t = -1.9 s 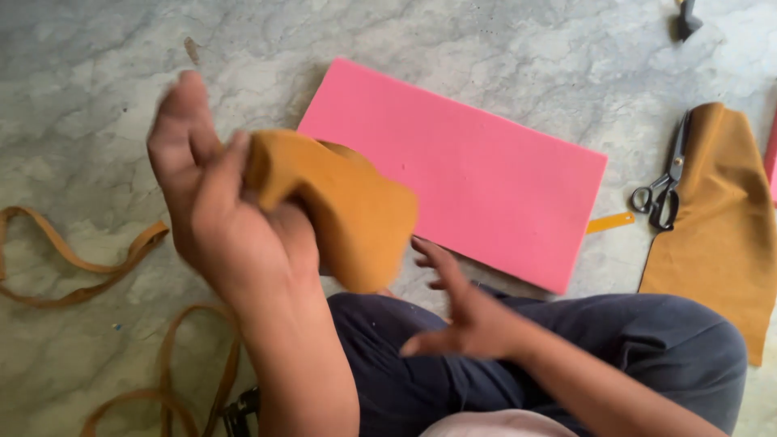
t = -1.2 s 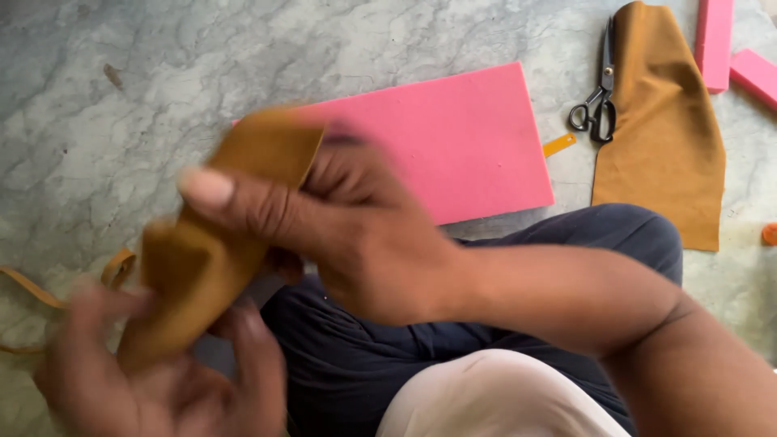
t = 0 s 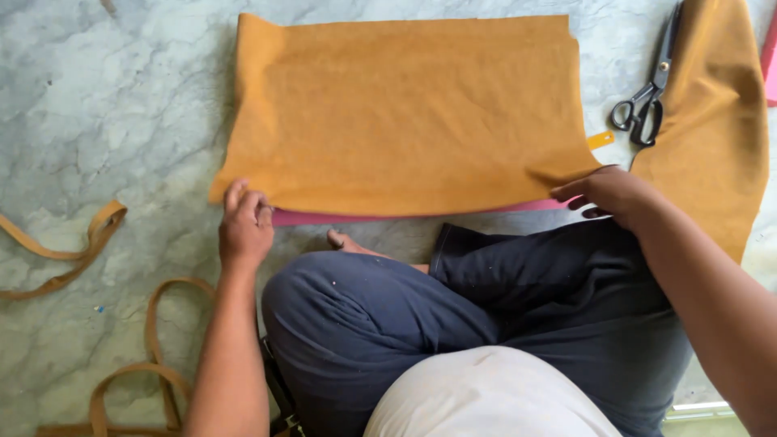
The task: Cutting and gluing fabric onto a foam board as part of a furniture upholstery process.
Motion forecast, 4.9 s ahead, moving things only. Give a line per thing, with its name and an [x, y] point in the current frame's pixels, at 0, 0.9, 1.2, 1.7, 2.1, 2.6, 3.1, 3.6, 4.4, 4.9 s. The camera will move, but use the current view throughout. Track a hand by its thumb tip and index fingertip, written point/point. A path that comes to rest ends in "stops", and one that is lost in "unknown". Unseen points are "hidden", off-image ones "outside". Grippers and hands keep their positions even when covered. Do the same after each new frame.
tan suede fabric sheet: [407, 115] [433, 124] [427, 131] [435, 126] [410, 118] [420, 100] [419, 113] [408, 118] [420, 115] [407, 122]
left hand: [266, 204]/[263, 200] [283, 227]/[273, 220] [267, 225]/[261, 208] [280, 193]/[255, 202] [233, 145]/[233, 148] [237, 166]/[235, 174] [230, 170]/[231, 179] [226, 184]/[227, 189] [236, 183]/[233, 188] [226, 198]/[222, 202]
right hand: [563, 184]/[560, 187] [653, 187]/[648, 191] [619, 208]/[629, 212] [599, 195]/[629, 206] [619, 157]/[619, 163] [601, 171]/[609, 156] [601, 170]/[608, 169] [587, 195]/[589, 190] [601, 197]/[608, 202] [613, 177]/[601, 182]

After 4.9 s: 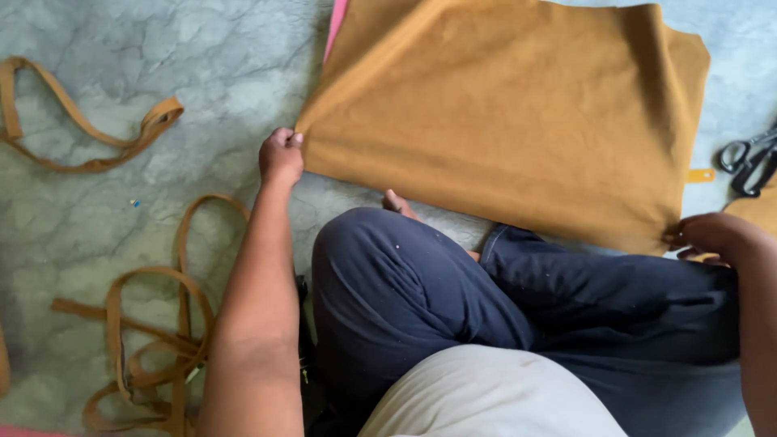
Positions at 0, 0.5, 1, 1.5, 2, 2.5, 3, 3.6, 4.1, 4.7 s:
tan suede fabric sheet: [504, 115] [498, 121] [483, 116] [486, 112] [487, 110] [506, 117] [503, 120] [496, 111] [490, 110] [499, 101]
left hand: [300, 132]/[294, 135] [311, 137]/[303, 142] [302, 139]/[296, 144] [302, 136]/[296, 141] [305, 145]/[301, 140] [306, 150]/[308, 138] [318, 144]/[315, 151] [317, 136]/[315, 145] [314, 137]/[314, 146] [301, 124]/[304, 124]
right hand: [687, 239]/[671, 240] [674, 227]/[670, 234] [667, 228]/[679, 238] [672, 229]/[678, 235] [670, 232]/[672, 229] [678, 229]/[674, 228] [650, 224]/[667, 239] [655, 213]/[662, 229] [655, 211]/[652, 218] [704, 190]/[700, 188]

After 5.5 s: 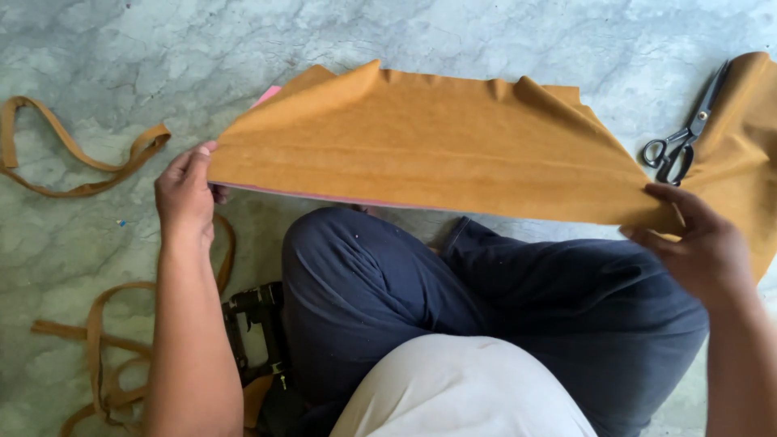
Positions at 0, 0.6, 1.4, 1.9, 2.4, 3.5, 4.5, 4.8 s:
tan suede fabric sheet: [431, 143] [408, 189] [407, 111] [428, 138] [437, 126] [428, 125] [419, 122] [416, 119]
large pink foam board: [352, 200] [301, 219] [198, 18] [259, 102] [272, 82] hidden hidden hidden
left hand: [204, 150]/[217, 146] [145, 162]/[152, 156] [138, 129]/[112, 117] [280, 220]/[263, 213] [281, 88]/[265, 89] [264, 59]/[256, 69] [257, 63]/[257, 75] [257, 61]/[257, 74]
right hand: [629, 228]/[650, 190] [619, 285]/[609, 246] [700, 200]/[706, 191] [600, 208]/[591, 195] [603, 84]/[602, 90] [588, 43]/[592, 50] [579, 19]/[580, 32] [572, 50]/[585, 38]

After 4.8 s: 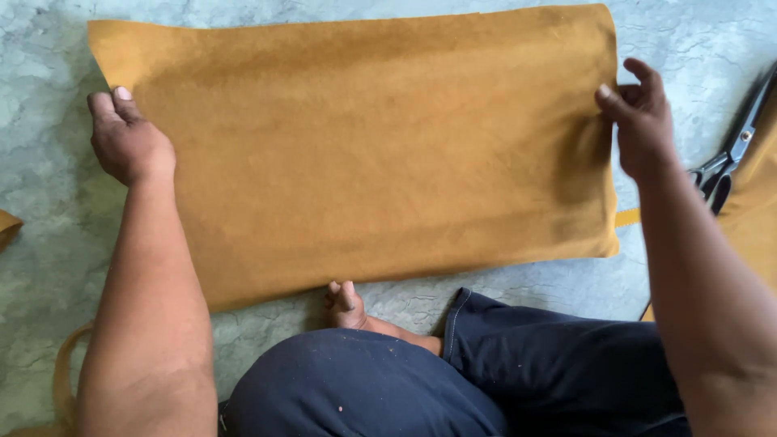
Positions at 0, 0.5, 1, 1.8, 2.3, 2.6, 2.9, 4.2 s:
tan suede fabric sheet: [382, 148] [385, 157] [378, 159] [362, 164] [363, 161] [373, 161] [388, 166] [384, 165]
left hand: [117, 89]/[122, 106] [129, 98]/[110, 103] [267, 173]/[228, 134] [262, 181]/[221, 137] [262, 181]/[221, 139] [252, 181]/[212, 138] [257, 181]/[223, 143] [209, 193]/[161, 189]
right hand: [607, 86]/[622, 63] [630, 106]/[636, 100] [595, 131]/[635, 117] [515, 78]/[555, 33] [485, 80]/[513, 35] [331, 245]/[309, 190] [327, 332]/[293, 310] [393, 265]/[387, 218]

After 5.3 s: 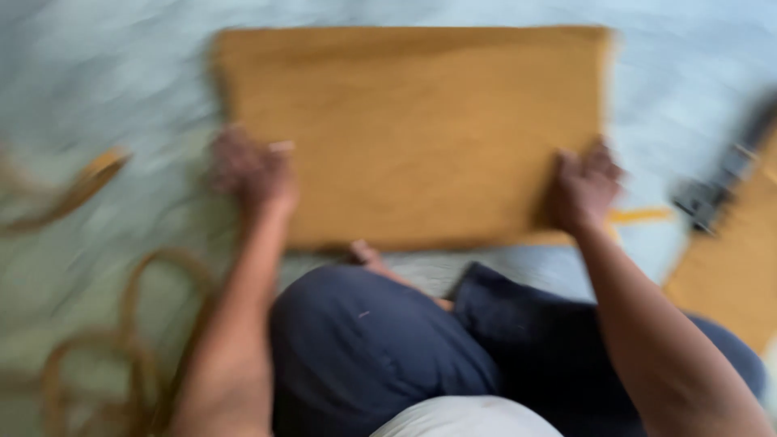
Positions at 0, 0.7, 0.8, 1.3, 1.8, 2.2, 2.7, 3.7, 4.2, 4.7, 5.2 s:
tan suede fabric sheet: [419, 136] [435, 123] [435, 120] [429, 123] [407, 130] [412, 124] [415, 132] [453, 122] [448, 128] [429, 124] [422, 131]
left hand: [287, 147]/[237, 131] [301, 171]/[256, 158] [301, 169]/[254, 156] [297, 174]/[252, 164] [290, 181]/[243, 168] [319, 220]/[302, 180] [317, 237]/[291, 190] [278, 181]/[262, 179] [271, 179]/[258, 187] [245, 173]/[231, 194] [242, 179]/[232, 193]
right hand: [565, 154]/[603, 143] [589, 141]/[643, 128] [591, 138]/[646, 124] [576, 154]/[626, 136] [552, 175]/[592, 148] [508, 210]/[529, 162] [524, 223]/[543, 165] [622, 189]/[639, 201] [616, 193]/[633, 207] [608, 190]/[612, 200] [602, 194]/[608, 204]

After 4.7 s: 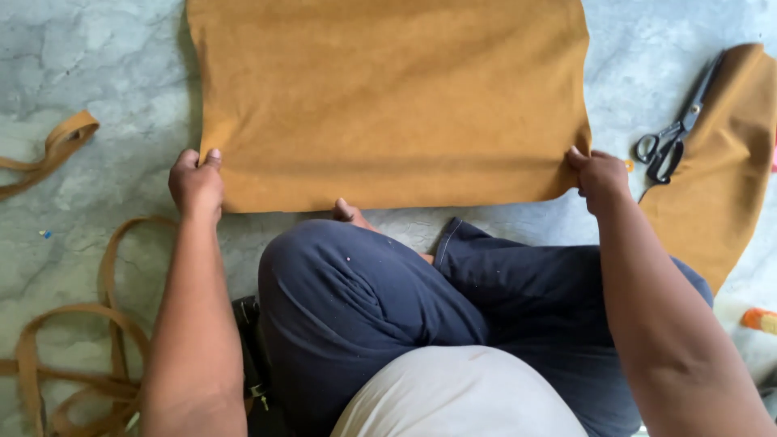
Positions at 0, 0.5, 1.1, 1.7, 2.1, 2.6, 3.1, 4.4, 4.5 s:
tan suede fabric sheet: [395, 95] [388, 103] [389, 103] [392, 97] [386, 97] [368, 108] [372, 104] [363, 98] [361, 100]
left hand: [219, 151]/[206, 172] [216, 157]/[207, 172] [208, 158]/[203, 167] [205, 159]/[200, 166] [199, 147]/[197, 164] [181, 106]/[180, 126] [180, 110]/[179, 124] [213, 112]/[196, 119] [213, 113]/[192, 114]
right hand: [570, 151]/[576, 161] [565, 156]/[573, 166] [568, 160]/[569, 169] [568, 161]/[569, 172] [572, 151]/[573, 162] [550, 80]/[553, 91] [552, 82]/[554, 92] [515, 89]/[543, 78] [515, 91]/[543, 80]

